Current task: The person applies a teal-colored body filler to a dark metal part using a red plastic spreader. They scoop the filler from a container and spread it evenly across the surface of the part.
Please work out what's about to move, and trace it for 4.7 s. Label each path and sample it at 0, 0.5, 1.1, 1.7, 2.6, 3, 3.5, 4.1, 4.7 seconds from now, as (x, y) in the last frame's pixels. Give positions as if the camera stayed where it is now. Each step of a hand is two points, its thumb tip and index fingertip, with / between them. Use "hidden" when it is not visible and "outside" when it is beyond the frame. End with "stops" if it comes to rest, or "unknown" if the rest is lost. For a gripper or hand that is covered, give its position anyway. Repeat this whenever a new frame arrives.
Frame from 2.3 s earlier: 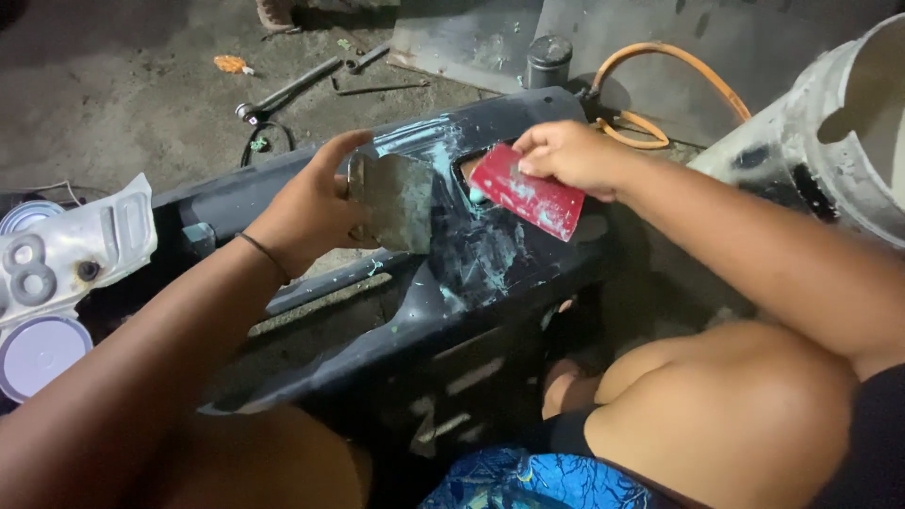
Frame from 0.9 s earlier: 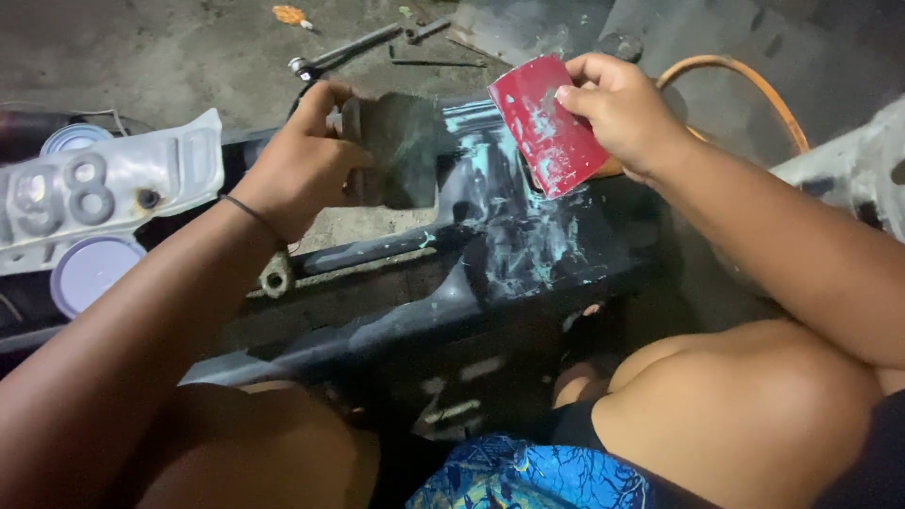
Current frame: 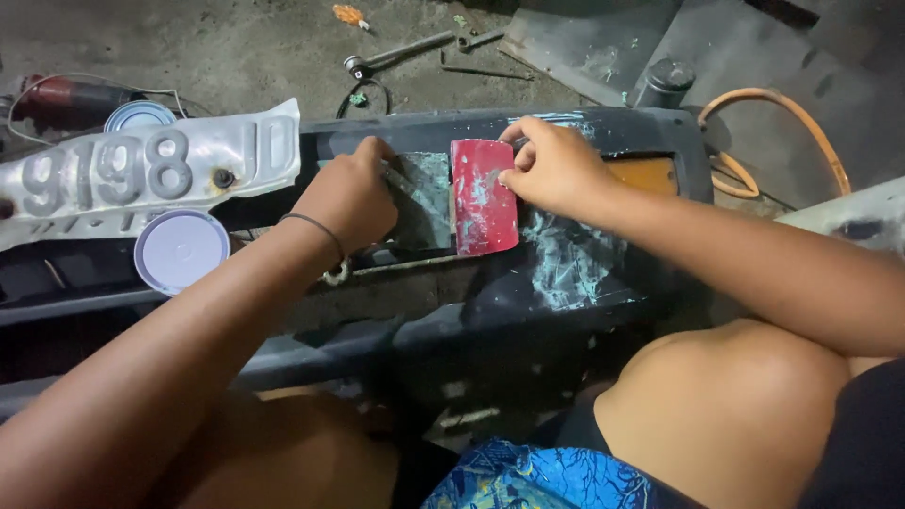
red plastic spreader: (484, 197) (483, 199) (462, 201) stops
wide metal scraper: (417, 201) (419, 205) (397, 220) stops
red can of teal filler: hidden (231, 264) (231, 264) (256, 251) (413, 221) (491, 189) (442, 189) (435, 161) (438, 171)
round pale can lid: (182, 252) (182, 252) (182, 252) (213, 226) (355, 244) (416, 202) (400, 173) (338, 81) (182, 163)
left hand: (373, 195)/(385, 162) (374, 207)/(388, 160) (232, 226)/(188, 127) (275, 246)/(138, 159) (401, 292)/(358, 137) (473, 255)/(428, 74) (428, 242)/(395, 73) (364, 154)/(342, 3) (196, 211)/(175, 106)
right hand: (504, 176)/(504, 140) (509, 173)/(506, 133) (490, 136)/(489, 123) (448, 283)/(427, 247) (460, 286)/(418, 156) (474, 257)/(447, 134) (437, 239)/(435, 137) (435, 211)/(442, 107) (440, 227)/(433, 124)

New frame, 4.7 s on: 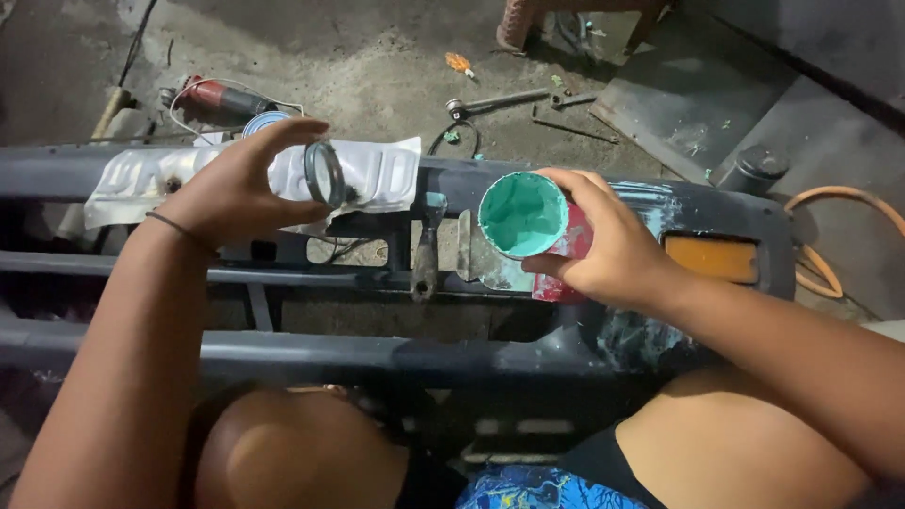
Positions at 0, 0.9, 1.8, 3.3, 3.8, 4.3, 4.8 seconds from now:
red can of teal filler: (525, 216) (520, 222) (374, 127) (503, 184) (503, 184) (507, 193) (511, 196)
round pale can lid: (324, 175) (305, 192) hidden (296, 198) stops
wooden-handled putty knife: (427, 250) (427, 250) (427, 252) (579, 186) (551, 205) (548, 212) (549, 215)
left hand: (321, 215)/(326, 128) (365, 217)/(335, 91) (398, 176)/(350, 80) (498, 227)/(521, 141) (502, 222)/(527, 138) (507, 228)/(530, 150) (499, 233)/(526, 163)
right hand: (524, 269)/(534, 177) (517, 285)/(530, 180) (452, 272)/(433, 261) (568, 220)/(589, 168) (556, 225)/(546, 192) (572, 217)/(534, 199) (566, 222)/(534, 198)

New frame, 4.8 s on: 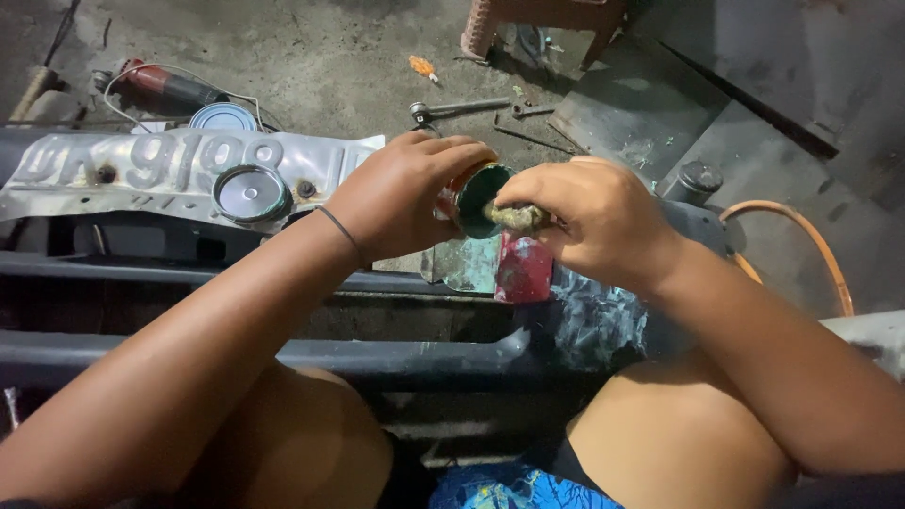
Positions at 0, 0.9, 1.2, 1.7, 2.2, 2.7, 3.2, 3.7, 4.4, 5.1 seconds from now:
red can of teal filler: (477, 198) (475, 196) (471, 193) (447, 158) (461, 148) (465, 163) (468, 171) (460, 173) (429, 151) (353, 218)
wooden-handled putty knife: (515, 216) (516, 214) (516, 210) (552, 181) (568, 138) (524, 172) (512, 174) (515, 176) (543, 160) (546, 162)
left hand: (464, 235)/(492, 166) (437, 209)/(484, 163) (439, 204)/(483, 153) (429, 173)/(460, 116) (451, 175)/(466, 94) (456, 187)/(475, 118) (455, 181)/(486, 128) (431, 187)/(473, 132) (402, 187)/(425, 105) (338, 274)/(360, 169)
right hand: (530, 224)/(500, 200) (536, 232)/(506, 202) (535, 226)/(509, 199) (548, 208)/(553, 169) (555, 164)/(584, 123) (498, 195)/(517, 153) (490, 194)/(503, 160) (500, 203)/(508, 168) (537, 168)/(545, 134) (551, 162)/(557, 138)

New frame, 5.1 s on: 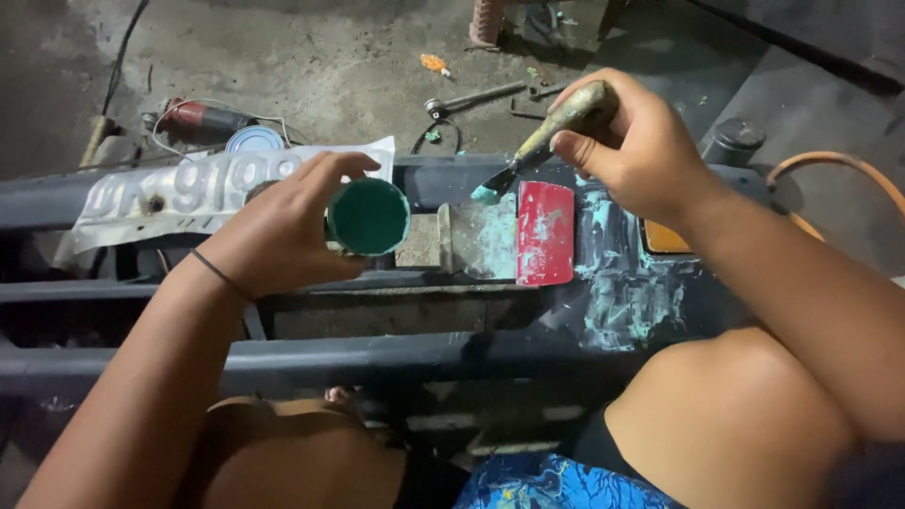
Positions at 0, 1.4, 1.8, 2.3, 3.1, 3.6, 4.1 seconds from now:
red can of teal filler: (369, 218) (357, 251) stops
round pale can lid: (263, 194) (263, 194) (278, 208) (287, 204) (294, 206) (273, 192) (331, 209)
wooden-handled putty knife: (546, 139) (544, 146) (544, 144) (556, 139) (560, 137) (568, 137) (567, 136)
left hand: (362, 272)/(372, 170) (333, 302)/(356, 193) (299, 241)/(271, 148) (308, 238)/(283, 148) (323, 242)/(295, 155) (275, 229)/(276, 147) (336, 257)/(320, 171)
right hand: (555, 139)/(560, 113) (554, 142)/(558, 120) (554, 142)/(558, 120) (567, 138)/(570, 118) (570, 136)/(577, 114) stops

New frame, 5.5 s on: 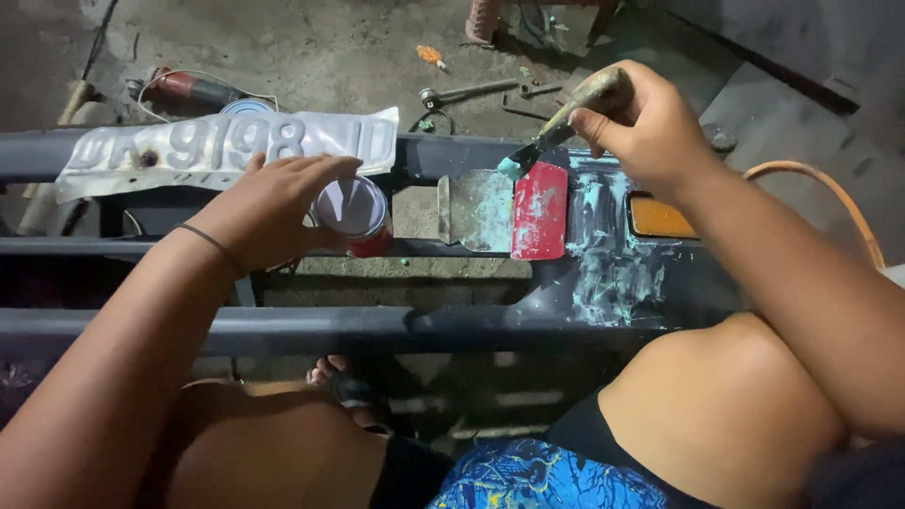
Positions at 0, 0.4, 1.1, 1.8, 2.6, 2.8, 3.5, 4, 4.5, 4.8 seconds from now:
red plastic spreader: (539, 211) (539, 211) (539, 211) (539, 211) (539, 211) (539, 211) (540, 236) (542, 238) (632, 188) (540, 109)
wooden-handled putty knife: (566, 120) (565, 118) (563, 119) (571, 111) (596, 101) (605, 97) (677, 52) (674, 48) (703, 31) (697, 27)
left hand: (344, 246)/(357, 168) (349, 247)/(358, 176) (424, 236)/(432, 160) (426, 238)/(429, 157) (481, 172)/(498, 163) (500, 192)/(512, 184) (546, 206)/(570, 195) (563, 227)/(573, 223) (612, 189)/(590, 157) (525, 116)/(514, 100)
right hand: (571, 115)/(587, 106) (573, 114)/(588, 104) (571, 118)/(584, 107) (583, 106)/(592, 93) (606, 96)/(620, 90) (616, 88)/(631, 84) (694, 36)/(714, 42) (690, 34)/(714, 39) (732, 25)/(738, 21) (739, 36)/(754, 12)

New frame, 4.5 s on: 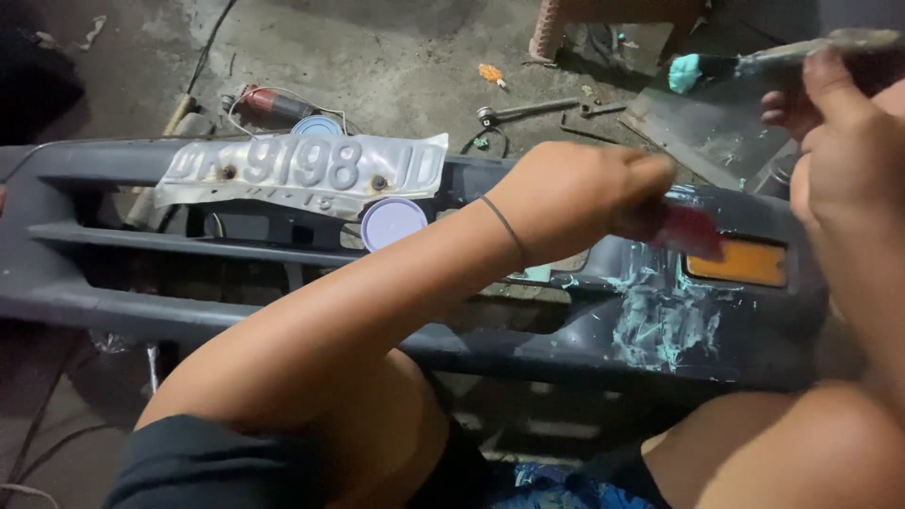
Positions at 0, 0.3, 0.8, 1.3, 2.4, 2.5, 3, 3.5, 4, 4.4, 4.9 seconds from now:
red plastic spreader: (682, 229) (587, 143) (557, 124) (565, 120) (551, 92) (530, 58) (503, 62) (446, 44) (444, 47) (457, 53) (473, 54)
wooden-handled putty knife: (785, 59) (776, 56) (661, 87) (638, 96) (673, 100) (664, 107) (675, 85) (586, 146) (469, 182) (466, 166) (468, 168)
left hand: (661, 228)/(639, 193) (572, 149)/(563, 131) (536, 138)/(526, 128) (547, 139)/(549, 124) (547, 131)/(550, 105) (519, 102)/(521, 62) (486, 91)/(480, 59) (422, 54)/(407, 26) (428, 56)/(417, 26) (442, 57)/(435, 28) (456, 55)/(447, 27)
right hand: (821, 54)/(829, 49) (826, 68)/(847, 42) (711, 101)/(720, 80) (691, 115)/(699, 90) (709, 119)/(735, 80) (702, 119)/(722, 88) (728, 64)/(729, 72) (617, 154)/(633, 155) (483, 185)/(488, 161) (471, 175)/(475, 153) (479, 156)/(495, 118)

